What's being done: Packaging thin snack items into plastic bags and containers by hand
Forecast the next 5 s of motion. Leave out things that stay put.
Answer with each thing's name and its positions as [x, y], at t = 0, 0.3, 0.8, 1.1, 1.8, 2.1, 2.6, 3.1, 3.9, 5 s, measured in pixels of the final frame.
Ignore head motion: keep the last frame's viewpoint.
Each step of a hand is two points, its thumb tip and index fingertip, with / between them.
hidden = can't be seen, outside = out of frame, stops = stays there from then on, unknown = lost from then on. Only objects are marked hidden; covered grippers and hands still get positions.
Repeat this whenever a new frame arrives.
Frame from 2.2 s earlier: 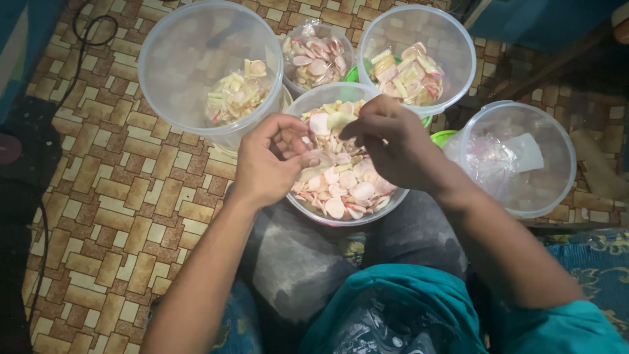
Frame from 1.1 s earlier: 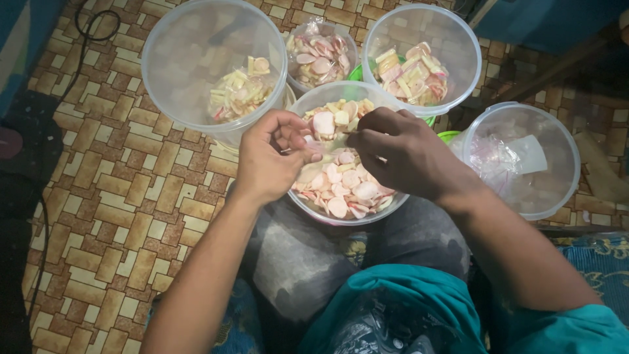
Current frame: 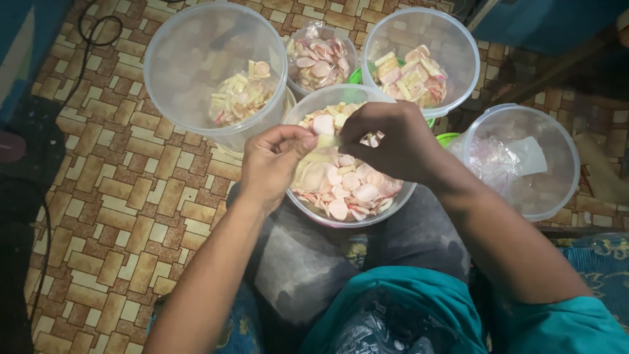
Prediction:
small clear plastic snack bag: [314, 165] [314, 164] [312, 164] [314, 164] [317, 159] [315, 159] [315, 163] [318, 167] [324, 167] [332, 171]
left hand: [317, 136]/[310, 129] [311, 132]/[306, 128] [300, 124]/[297, 124] [306, 129]/[302, 127] [310, 133]/[307, 130] [305, 133]/[304, 130] [306, 130]/[304, 126] [318, 137]/[317, 133] [313, 148]/[321, 129] [327, 156]/[332, 139]
right hand: [339, 148]/[342, 146] [340, 148]/[342, 143] [334, 147]/[338, 138] [338, 142]/[338, 129] [334, 134]/[336, 134] [331, 145]/[329, 135] [326, 152]/[326, 141] [326, 156]/[321, 143] [330, 158]/[326, 148] [345, 161]/[339, 158]

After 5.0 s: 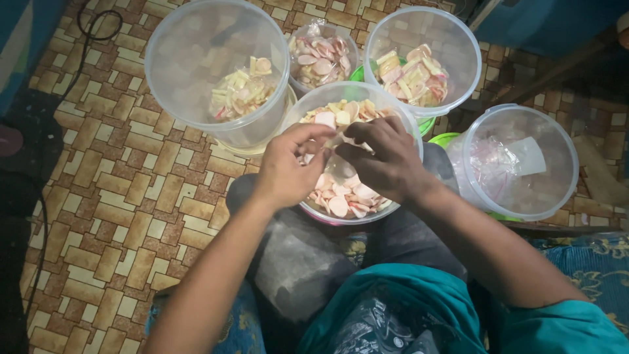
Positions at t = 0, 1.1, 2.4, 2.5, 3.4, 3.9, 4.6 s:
small clear plastic snack bag: [334, 165] [339, 183] [390, 200] [387, 199] [362, 169] [357, 155] [351, 142]
left hand: [329, 151]/[335, 133] [329, 163]/[339, 158] [379, 201]/[384, 184] [374, 201]/[379, 178] [358, 176]/[352, 159] [371, 177]/[383, 164] [373, 175]/[366, 155]
right hand: [348, 155]/[342, 153] [349, 164]/[345, 175] [414, 191]/[405, 214] [411, 191]/[401, 212] [364, 179]/[371, 168] [371, 174]/[372, 161] [374, 162]/[376, 154]

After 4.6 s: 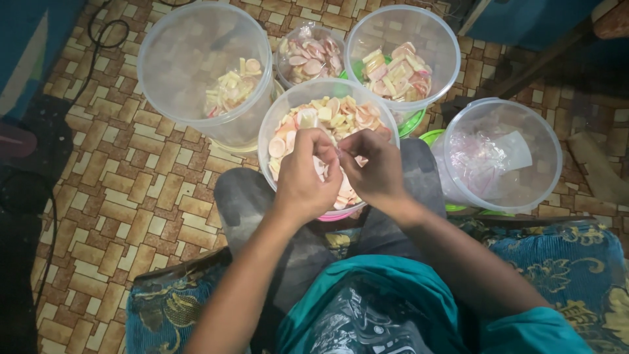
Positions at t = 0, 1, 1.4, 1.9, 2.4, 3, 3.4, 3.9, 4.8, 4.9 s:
small clear plastic snack bag: [314, 133] [307, 148] [307, 150] [292, 158] [288, 160] [303, 160] [324, 180] [327, 169] [335, 169] [336, 169]
left hand: [333, 163]/[325, 143] [333, 167]/[300, 141] [332, 167]/[301, 141] [328, 158]/[311, 150] [320, 158]/[316, 153] [310, 169]/[280, 135] [324, 174]/[328, 163] [320, 163]/[321, 158] [329, 162]/[331, 157] [331, 162]/[331, 158]
right hand: [340, 152]/[341, 145] [330, 157]/[335, 151] [329, 164]/[333, 162] [323, 177]/[321, 159] [323, 172]/[322, 164] [337, 168]/[336, 167] [343, 165]/[349, 166] [341, 160]/[339, 159] [343, 165]/[342, 159] [344, 165]/[344, 161]

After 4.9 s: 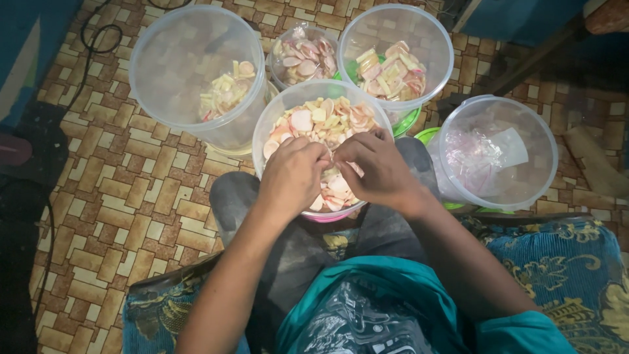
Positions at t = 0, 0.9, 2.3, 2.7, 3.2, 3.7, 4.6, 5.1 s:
small clear plastic snack bag: [330, 169] [336, 168] [327, 166] [331, 171] [343, 160] [381, 76] hidden hidden
left hand: [326, 162]/[325, 159] [334, 165]/[331, 161] [320, 177]/[319, 158] [321, 172]/[330, 157] [335, 153]/[328, 146] [370, 72]/[363, 63] [436, 165]/[442, 166] [485, 129]/[500, 121]
right hand: [339, 165]/[338, 161] [344, 161]/[343, 160] [354, 162]/[350, 163] [337, 173]/[336, 172] [369, 149]/[371, 149] [539, 117]/[546, 119] [525, 121]/[520, 115] [525, 129]/[529, 113]

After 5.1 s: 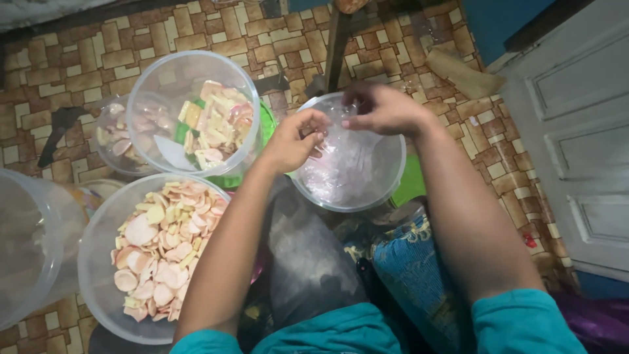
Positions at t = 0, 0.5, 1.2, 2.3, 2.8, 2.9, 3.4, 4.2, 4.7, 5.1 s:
small clear plastic snack bag: [329, 123] [276, 116] [165, 236] [44, 350] [51, 338] [57, 334] [77, 329] [58, 353] outside [42, 330]
round pink snack chip: hidden hidden hidden hidden hidden hidden [85, 330] outside outside [36, 347]
left hand: [321, 136]/[328, 122] [274, 130]/[267, 100] [162, 231]/[148, 226] [51, 353]/[8, 333] [61, 337]/[29, 324] [65, 335]/[33, 321] [82, 329]/[50, 317] [42, 331]/[58, 319] [60, 337]/[64, 327] [35, 342]/[33, 323]
right hand: [343, 129]/[344, 106] [343, 142]/[349, 109] [178, 234]/[177, 234] [107, 303]/[105, 306] [174, 291]/[160, 282] [170, 293]/[160, 285] [88, 324]/[79, 310] outside/[38, 349] outside [94, 301]/[77, 292]

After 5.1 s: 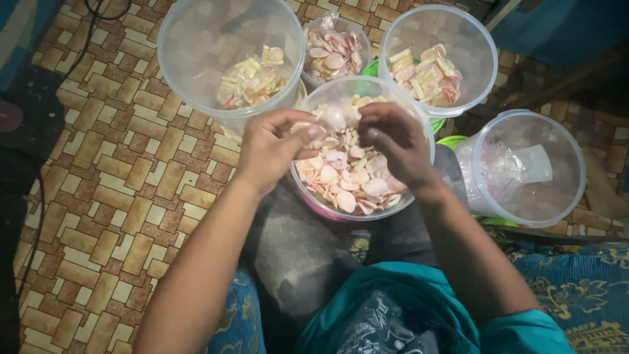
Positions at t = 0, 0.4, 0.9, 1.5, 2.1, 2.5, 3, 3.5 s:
small clear plastic snack bag: [322, 126] [314, 123] [321, 127] [326, 137] [321, 142] [321, 143] [328, 145] [325, 157]
round pink snack chip: [308, 135] [293, 129] [298, 134] [304, 140] [299, 144] [300, 143] [308, 157] [315, 170]
pale yellow snack stick: hidden hidden [369, 127] [358, 137] [351, 146] [350, 147] [346, 147] hidden
left hand: [319, 130]/[314, 118] [310, 124]/[301, 103] [313, 123]/[308, 111] [321, 132]/[316, 116] [321, 133]/[313, 116] [324, 138]/[318, 120] [333, 150]/[331, 132] [332, 145]/[328, 131]
right hand: [360, 133]/[354, 117] [366, 168]/[358, 166] [371, 134]/[372, 123] [368, 141]/[370, 130] [359, 149]/[364, 138] [359, 146]/[361, 140] [356, 142]/[357, 140] [344, 138]/[346, 141]

